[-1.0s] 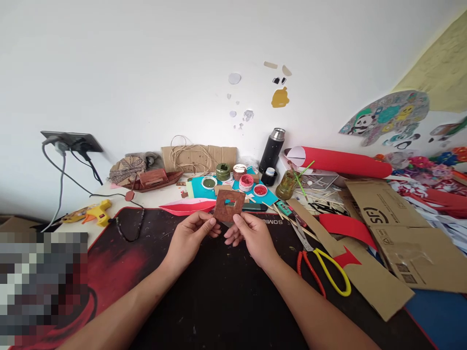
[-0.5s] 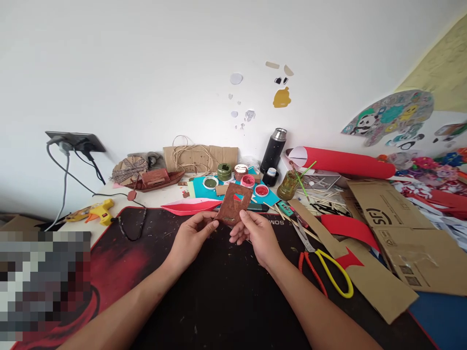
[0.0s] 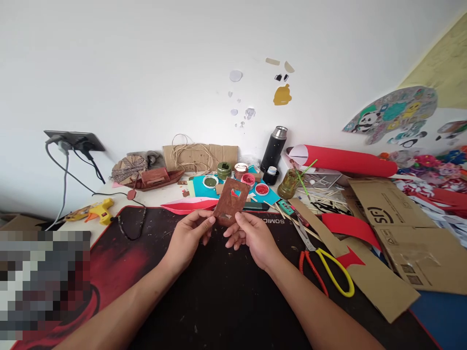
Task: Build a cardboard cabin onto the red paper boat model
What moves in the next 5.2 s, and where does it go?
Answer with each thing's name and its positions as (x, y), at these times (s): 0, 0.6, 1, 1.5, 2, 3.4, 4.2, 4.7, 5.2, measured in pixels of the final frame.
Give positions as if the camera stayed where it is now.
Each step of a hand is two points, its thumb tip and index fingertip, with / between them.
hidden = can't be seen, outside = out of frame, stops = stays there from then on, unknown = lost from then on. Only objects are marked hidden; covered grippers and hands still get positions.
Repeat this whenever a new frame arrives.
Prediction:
brown cardboard cabin piece with window cutouts: (231, 202) (227, 201) (227, 202) (223, 200) (224, 201) (224, 216) (215, 214) (218, 215) (224, 209)
left hand: (217, 217)/(215, 217) (216, 216)/(214, 219) (216, 217)/(213, 221) (213, 214)/(211, 218) (213, 214)/(212, 219) (200, 219)/(223, 214) (209, 210)/(206, 218) (209, 210)/(209, 224) (217, 217)/(216, 221)
right hand: (236, 211)/(231, 224) (232, 214)/(225, 225) (231, 214)/(227, 226) (230, 215)/(228, 228) (234, 213)/(231, 226) (247, 205)/(243, 215) (233, 216)/(228, 224) (230, 220)/(241, 242) (231, 218)/(228, 224)

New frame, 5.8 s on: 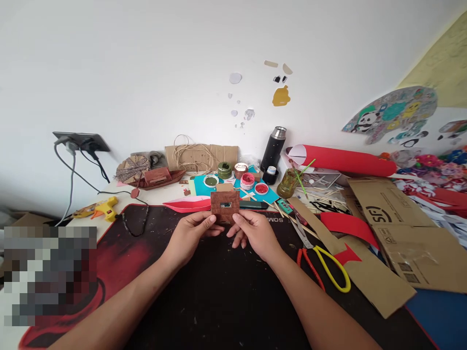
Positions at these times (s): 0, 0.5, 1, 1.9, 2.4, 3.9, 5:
brown cardboard cabin piece with window cutouts: (225, 207) (224, 205) (223, 205) (222, 208) (224, 212) (222, 234) (227, 203)
left hand: (219, 217)/(221, 219) (219, 216)/(220, 217) (218, 217)/(220, 217) (220, 216)/(219, 220) (221, 221)/(218, 226) (222, 223)/(219, 231) (205, 207)/(216, 206)
right hand: (231, 213)/(227, 220) (230, 213)/(227, 225) (229, 214)/(226, 227) (230, 214)/(227, 224) (229, 215)/(233, 231) (239, 206)/(242, 223) (235, 211)/(240, 227)

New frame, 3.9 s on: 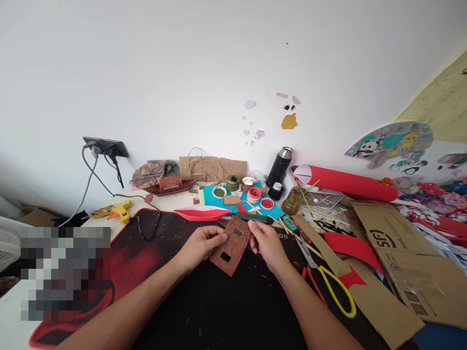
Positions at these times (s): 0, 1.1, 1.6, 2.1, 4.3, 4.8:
brown cardboard cabin piece with window cutouts: (231, 245) (236, 215) (221, 214) (212, 275) (176, 202) (174, 194)
yellow hot glue gun: (118, 211) (118, 211) (118, 211) (118, 211) (216, 214) (225, 211)
left hand: (232, 234)/(227, 242) (218, 217)/(226, 217) (220, 224)/(227, 226) (199, 288)/(220, 293) (168, 214)/(178, 221) (183, 199)/(183, 202)
right hand: (248, 219)/(249, 236) (244, 223)/(248, 240) (237, 230)/(240, 245) unknown

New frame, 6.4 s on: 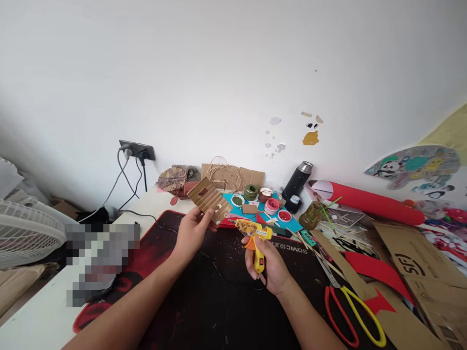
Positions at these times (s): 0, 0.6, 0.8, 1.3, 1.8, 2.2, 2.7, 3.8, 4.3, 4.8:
left hand: (215, 208)/(213, 210) (216, 209)/(213, 214) (217, 210)/(213, 216) stops
right hand: (256, 234)/(242, 242) (248, 237)/(242, 249) (246, 239)/(241, 252) (245, 240)/(242, 256) (245, 239)/(243, 258) (243, 241)/(246, 264) (244, 240)/(248, 264) (245, 240)/(249, 262) (242, 242)/(250, 265) (247, 239)/(250, 262)

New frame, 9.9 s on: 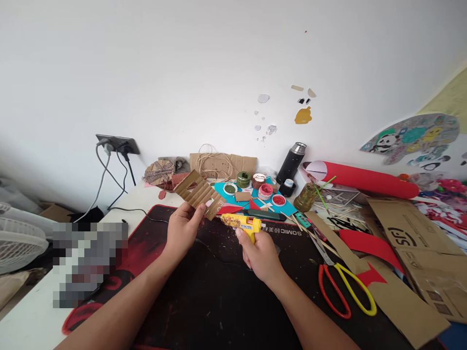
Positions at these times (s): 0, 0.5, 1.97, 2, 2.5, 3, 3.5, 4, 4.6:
yellow hot glue gun: (244, 224) (247, 222) (250, 221) (250, 221) (248, 222) (251, 220) (252, 219) (250, 220) (255, 217)
right hand: (237, 227)/(246, 251) (239, 226)/(249, 252) (242, 223)/(247, 246) (243, 223)/(248, 246) (240, 225)/(249, 250) (244, 222)/(250, 247) (243, 222)/(250, 247) (242, 223)/(251, 249) (246, 220)/(251, 244)

